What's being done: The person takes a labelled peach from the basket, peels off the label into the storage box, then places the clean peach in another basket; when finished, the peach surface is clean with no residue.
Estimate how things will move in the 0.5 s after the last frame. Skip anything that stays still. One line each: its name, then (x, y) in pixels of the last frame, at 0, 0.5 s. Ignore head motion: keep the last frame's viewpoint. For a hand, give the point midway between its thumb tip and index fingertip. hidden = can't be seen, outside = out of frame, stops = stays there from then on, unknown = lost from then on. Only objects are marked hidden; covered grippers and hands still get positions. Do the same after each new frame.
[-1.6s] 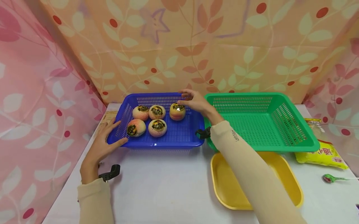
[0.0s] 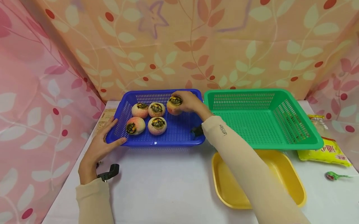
yellow-pink peach: (175, 105) (184, 95)
black and gold fruit label: (176, 100) (187, 90)
right hand: (172, 103) (181, 93)

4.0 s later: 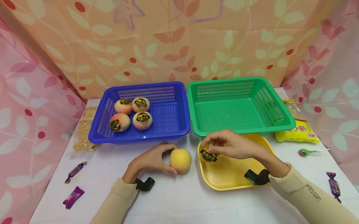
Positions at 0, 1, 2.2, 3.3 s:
yellow-pink peach: (180, 161) (180, 161) (231, 93) (238, 99)
left hand: (178, 166) (178, 167) (231, 93) (239, 98)
right hand: (205, 151) (219, 157) (274, 114) unknown

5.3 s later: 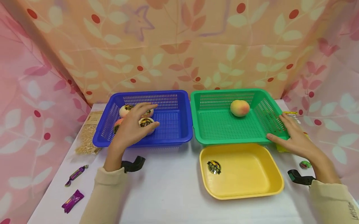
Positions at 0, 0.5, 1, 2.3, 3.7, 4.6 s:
pale cream peach: (147, 126) (147, 126) (147, 126) (147, 126) (146, 126) (163, 121)
black and gold fruit label: (146, 123) (146, 123) (146, 123) (146, 123) (146, 122) (166, 117)
left hand: (157, 115) (114, 126) (105, 129) stops
right hand: (276, 125) (277, 120) (260, 103) (150, 106) (143, 124) (161, 120)

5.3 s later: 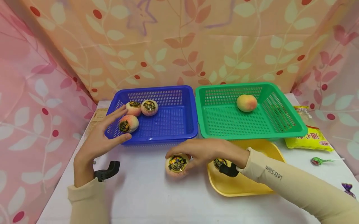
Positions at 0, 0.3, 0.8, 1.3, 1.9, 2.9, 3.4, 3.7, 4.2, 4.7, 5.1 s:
pale cream peach: (177, 166) (183, 169) (188, 169) (189, 170) (189, 169) (189, 168) (189, 168) (189, 168) (187, 170) (198, 159) (224, 123)
black and gold fruit label: (177, 164) (183, 166) (189, 166) (191, 167) (190, 166) (214, 161) (235, 163) stops
left hand: (128, 124) (152, 137) (173, 161) (185, 168) (188, 171) (188, 169) (188, 169) (187, 169) (187, 170) (197, 160) (222, 122)
right hand: (175, 165) (181, 168) (185, 169) (188, 171) (186, 170) (208, 156) (233, 161) (238, 160) (243, 159) (270, 129) (285, 117)

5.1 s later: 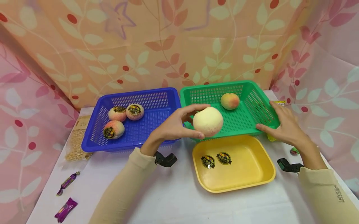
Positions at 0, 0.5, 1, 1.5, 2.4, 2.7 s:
pale cream peach: (208, 122) (232, 99) (239, 102) (237, 111) (238, 115) (238, 115)
left hand: (206, 121) (232, 99) (239, 101) (239, 110) stops

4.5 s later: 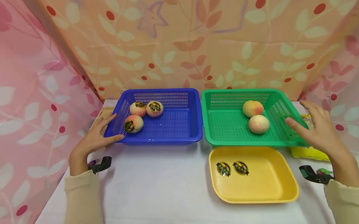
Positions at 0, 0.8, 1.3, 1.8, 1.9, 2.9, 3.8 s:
pale peach with sticker: (155, 109) (155, 109) (155, 109) (155, 109) (154, 109) (156, 110) (156, 96)
right hand: (295, 110) (203, 89) (164, 91) (152, 101) (152, 103) (155, 110) (154, 95)

